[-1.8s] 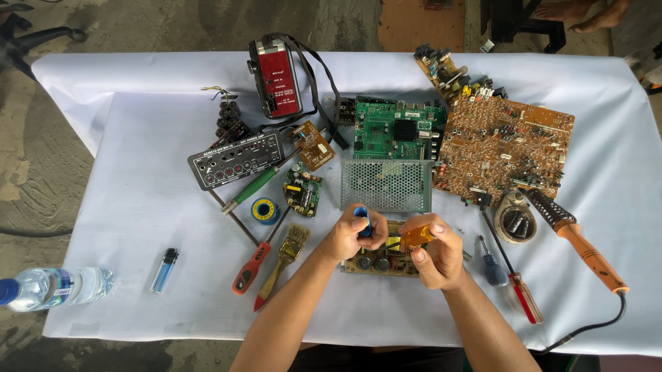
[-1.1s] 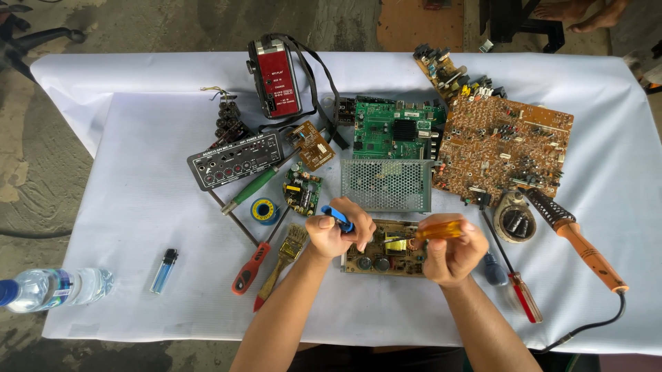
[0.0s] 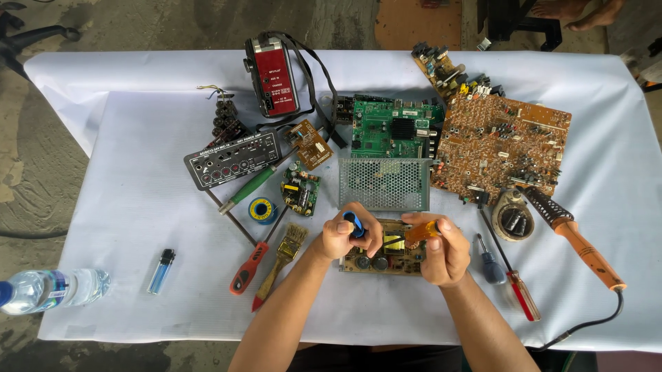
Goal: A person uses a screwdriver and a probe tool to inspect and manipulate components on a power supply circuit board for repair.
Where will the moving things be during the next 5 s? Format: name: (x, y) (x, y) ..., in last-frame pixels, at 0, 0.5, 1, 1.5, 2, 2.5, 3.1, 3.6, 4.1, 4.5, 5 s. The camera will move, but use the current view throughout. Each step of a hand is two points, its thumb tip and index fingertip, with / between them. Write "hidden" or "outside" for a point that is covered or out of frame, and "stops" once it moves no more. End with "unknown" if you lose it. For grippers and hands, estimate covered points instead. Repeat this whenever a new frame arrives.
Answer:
blue desoldering pump: (355, 226) (352, 224) (335, 214) (342, 219) (312, 205) (344, 220) (356, 223) (333, 251) (332, 252) (331, 250) (332, 242)
screwdriver with translucent orange handle: (418, 235) (418, 236) (444, 229) (432, 226) (416, 223) (415, 219) (405, 215) (398, 221) stops
left hand: (349, 226)/(372, 256) (339, 221)/(371, 251) (303, 203)/(350, 238) (325, 215)/(357, 241) (277, 189)/(326, 222) (324, 214)/(362, 245) (356, 214)/(376, 249) (308, 269)/(353, 271) (309, 269)/(352, 271) (320, 262)/(346, 272) (329, 248)/(351, 259)
right hand: (438, 240)/(438, 224) (412, 241)/(438, 228) (434, 235)/(478, 224) (419, 232)/(462, 226) (404, 229)/(441, 221) (404, 225)/(441, 214) (404, 222)/(428, 204) (391, 229)/(416, 209) (405, 229)/(410, 211) stops

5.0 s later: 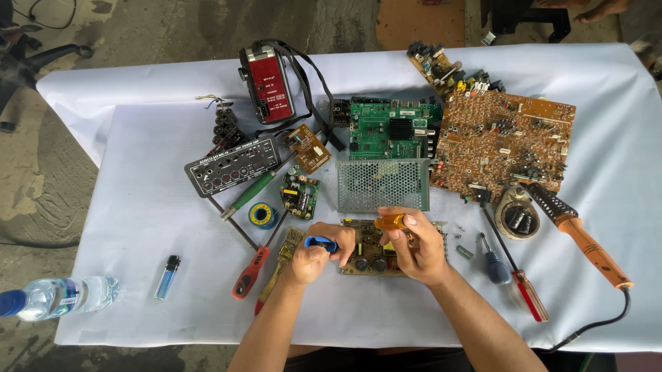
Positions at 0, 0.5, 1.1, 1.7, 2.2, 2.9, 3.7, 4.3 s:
left hand: (323, 251)/(347, 262) (307, 253)/(349, 264) (304, 263)/(342, 274) (308, 254)/(354, 257) (305, 254)/(352, 264) (318, 258)/(346, 267) (314, 258)/(353, 265) (307, 236)/(350, 246)
right hand: (399, 231)/(406, 215) (401, 234)/(406, 221) (390, 244)/(402, 227) (392, 239)/(408, 229) (399, 237)/(416, 233) (396, 236)/(416, 231) (397, 234)/(416, 227) (390, 234)/(407, 221)

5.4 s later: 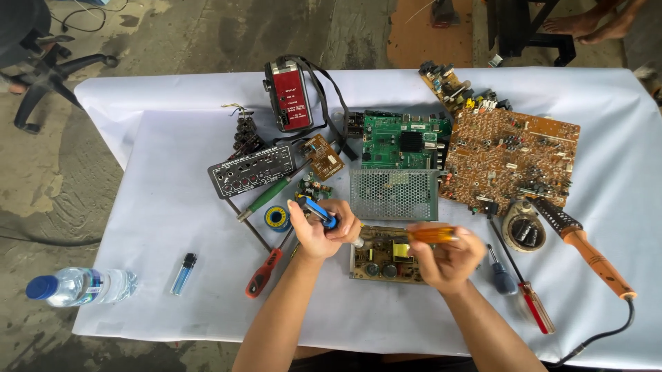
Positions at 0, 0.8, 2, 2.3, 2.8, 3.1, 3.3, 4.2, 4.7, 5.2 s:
blue desoldering pump: (326, 218) (355, 231) (355, 228) (354, 220) (354, 226) (354, 224) (355, 224) (352, 228) stops
screwdriver with translucent orange handle: (426, 236) (411, 260) (390, 261) (398, 257) (396, 255) stops
left hand: (286, 203)/(346, 233) (341, 222)/(384, 251) (360, 220)/(380, 246) (346, 203)/(376, 236) (351, 214)/(377, 244) (348, 216)/(377, 247) (341, 211)/(381, 247) (340, 221)/(381, 256) (353, 222)/(374, 254) (354, 232)/(380, 250)
right hand: (414, 243)/(456, 230) (406, 271)/(439, 255) (398, 271)/(404, 257) (400, 268)/(428, 250) (404, 268)/(416, 249) (405, 266)/(423, 247) (404, 264)/(416, 244) (400, 263)/(422, 241) stops

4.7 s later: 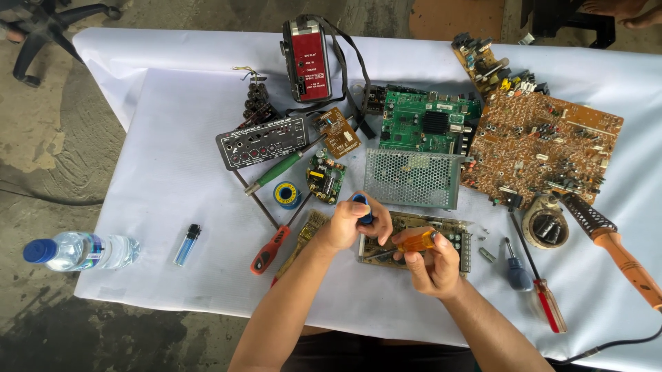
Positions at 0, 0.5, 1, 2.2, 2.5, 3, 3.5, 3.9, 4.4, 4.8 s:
screwdriver with translucent orange handle: (413, 243) (415, 241) (415, 243) (407, 250) (406, 252) (411, 249) (414, 253) (419, 248) (411, 248) (430, 246)
left hand: (370, 207)/(388, 242) (370, 218)/(395, 238) (357, 213)/(384, 234) (353, 209)/(382, 230) stops
right hand: (413, 254)/(437, 232) (415, 254)/(442, 233) (419, 255)/(440, 233) (410, 260)/(431, 244) (412, 264)/(429, 244) (408, 261)/(436, 247) (408, 264)/(436, 253) (411, 258)/(444, 241) (407, 258)/(433, 237) (423, 253)/(463, 237)

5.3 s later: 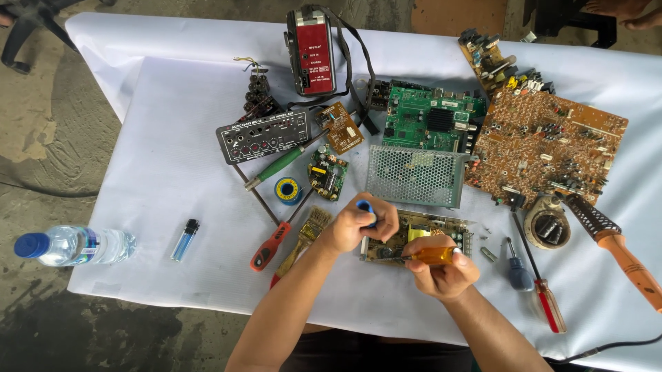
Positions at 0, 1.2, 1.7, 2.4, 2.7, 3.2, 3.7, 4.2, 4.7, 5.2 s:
screwdriver with translucent orange handle: (428, 256) (419, 252) (416, 249) (412, 250) (414, 248) (415, 252) (415, 247) (415, 251) (423, 253) (524, 214)
left hand: (371, 217)/(389, 241) (374, 200)/(397, 233) (376, 204)/(396, 234) (392, 213)/(402, 232) (392, 215)/(400, 229) (388, 221)/(394, 230) (377, 207)/(399, 231) (383, 207)/(398, 232) (363, 200)/(395, 232) (357, 186)/(381, 218)
right hand: (419, 263)/(461, 253) (412, 261)/(436, 252) (416, 260)/(443, 240) (407, 259)/(431, 246) (411, 258)/(436, 247) (400, 266)/(438, 248) (405, 259)/(439, 242) (403, 264)/(435, 247) (401, 262)/(436, 248) (521, 211)/(581, 180)

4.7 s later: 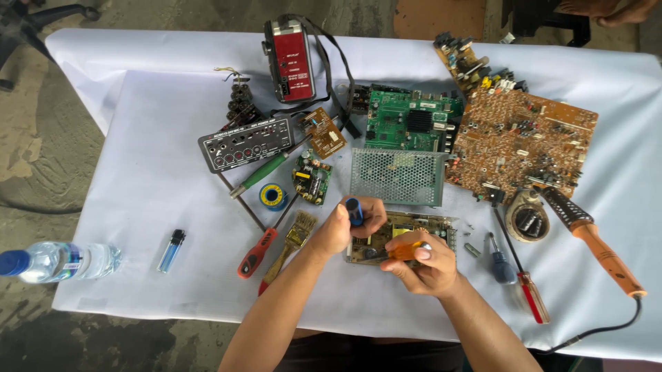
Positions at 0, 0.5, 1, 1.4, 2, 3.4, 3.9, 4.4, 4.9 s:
blue desoldering pump: (356, 215) (349, 205) (358, 212) (389, 240) (355, 218) (407, 241) (406, 238) (424, 261) (433, 265)
screwdriver with translucent orange handle: (405, 252) (500, 208) (489, 200) (504, 201) (514, 203) (498, 250) stops
left hand: (344, 202)/(378, 233) (338, 189)/(365, 219) (331, 195)/(372, 228) (355, 239)/(398, 266) (336, 213)/(354, 237) (398, 244)/(411, 264) (390, 240)/(410, 258) (417, 277)/(432, 283) (439, 283)/(447, 288)
right hand: (386, 262)/(416, 246) (497, 206)/(551, 173) (493, 204)/(513, 174) (510, 208)/(538, 179) (519, 210)/(552, 183) (483, 242)/(502, 236) (481, 248)/(498, 246) (481, 250)/(497, 245) (499, 256)/(497, 244)

